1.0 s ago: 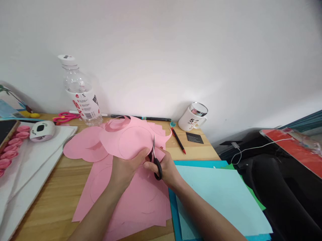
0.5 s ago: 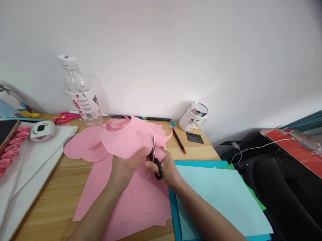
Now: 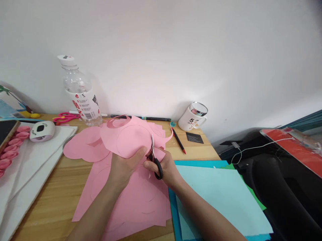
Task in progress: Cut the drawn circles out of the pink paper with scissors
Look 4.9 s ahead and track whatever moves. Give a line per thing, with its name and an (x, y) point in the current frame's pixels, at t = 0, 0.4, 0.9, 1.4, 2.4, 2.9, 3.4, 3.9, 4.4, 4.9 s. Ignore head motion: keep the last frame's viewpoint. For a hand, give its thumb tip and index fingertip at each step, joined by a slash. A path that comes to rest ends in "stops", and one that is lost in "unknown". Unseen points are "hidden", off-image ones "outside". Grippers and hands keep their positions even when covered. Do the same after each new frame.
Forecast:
left hand: (146, 147)/(137, 134) (144, 147)/(139, 139) (147, 147)/(139, 139) (149, 147)/(142, 138) (148, 148)/(142, 140) (146, 147)/(143, 147) (149, 150)/(146, 150) (149, 149)/(144, 145) stops

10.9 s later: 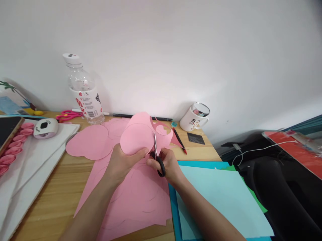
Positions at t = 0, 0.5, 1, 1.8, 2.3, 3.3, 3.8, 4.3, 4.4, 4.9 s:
left hand: (148, 149)/(145, 146) (146, 148)/(142, 148) (145, 147)/(142, 143) (148, 150)/(143, 157) (147, 149)/(140, 159) (144, 146)/(139, 156) (147, 148)/(144, 159) stops
right hand: (144, 164)/(154, 163) (144, 163)/(148, 157) (143, 164)/(147, 159) (143, 163)/(153, 163) (143, 163)/(154, 164) (145, 162)/(148, 158) (143, 163)/(150, 156) (146, 163)/(151, 156) (146, 163)/(151, 156) (147, 161)/(148, 156)

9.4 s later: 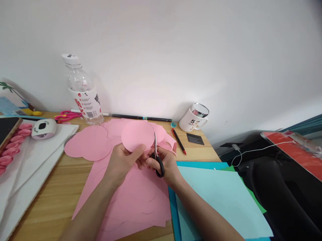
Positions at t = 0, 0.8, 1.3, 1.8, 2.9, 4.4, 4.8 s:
left hand: (146, 147)/(145, 156) (146, 150)/(140, 163) (147, 151)/(140, 164) (146, 150)/(139, 162) (145, 148)/(138, 159) (147, 152)/(139, 165) (146, 151)/(139, 165)

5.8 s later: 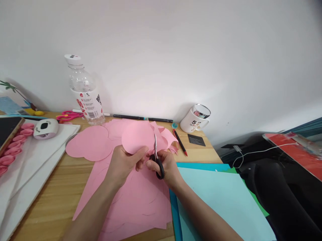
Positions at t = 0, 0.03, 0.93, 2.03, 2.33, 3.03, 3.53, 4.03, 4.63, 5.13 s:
black-handled scissors: (156, 159) (157, 159) (158, 159) (159, 159) (159, 159) (159, 159) (158, 158) (162, 154) (147, 175) (143, 188)
pink paper circle: (138, 139) (138, 139) (140, 139) (140, 139) (140, 138) (140, 135) (140, 134) (139, 132) (88, 136) (82, 143)
pink paper offcut: hidden hidden hidden hidden hidden (167, 138) (167, 138) (167, 138) (167, 138) (148, 143)
left hand: (147, 149)/(142, 163) (147, 149)/(141, 164) (147, 152)/(137, 166) (146, 150)/(136, 165) (146, 151)/(136, 164) (144, 148)/(137, 158) (144, 148)/(139, 155) (144, 148)/(140, 153) (106, 135)/(109, 137) (138, 149)/(139, 139)
right hand: (144, 163)/(151, 161) (144, 164)/(151, 161) (143, 164)/(157, 162) (146, 162)/(150, 156) (146, 161)/(150, 156) (148, 160)/(150, 155) (146, 159)/(150, 157) (151, 154)/(154, 151) (150, 183)/(145, 165) (151, 161)/(149, 142)

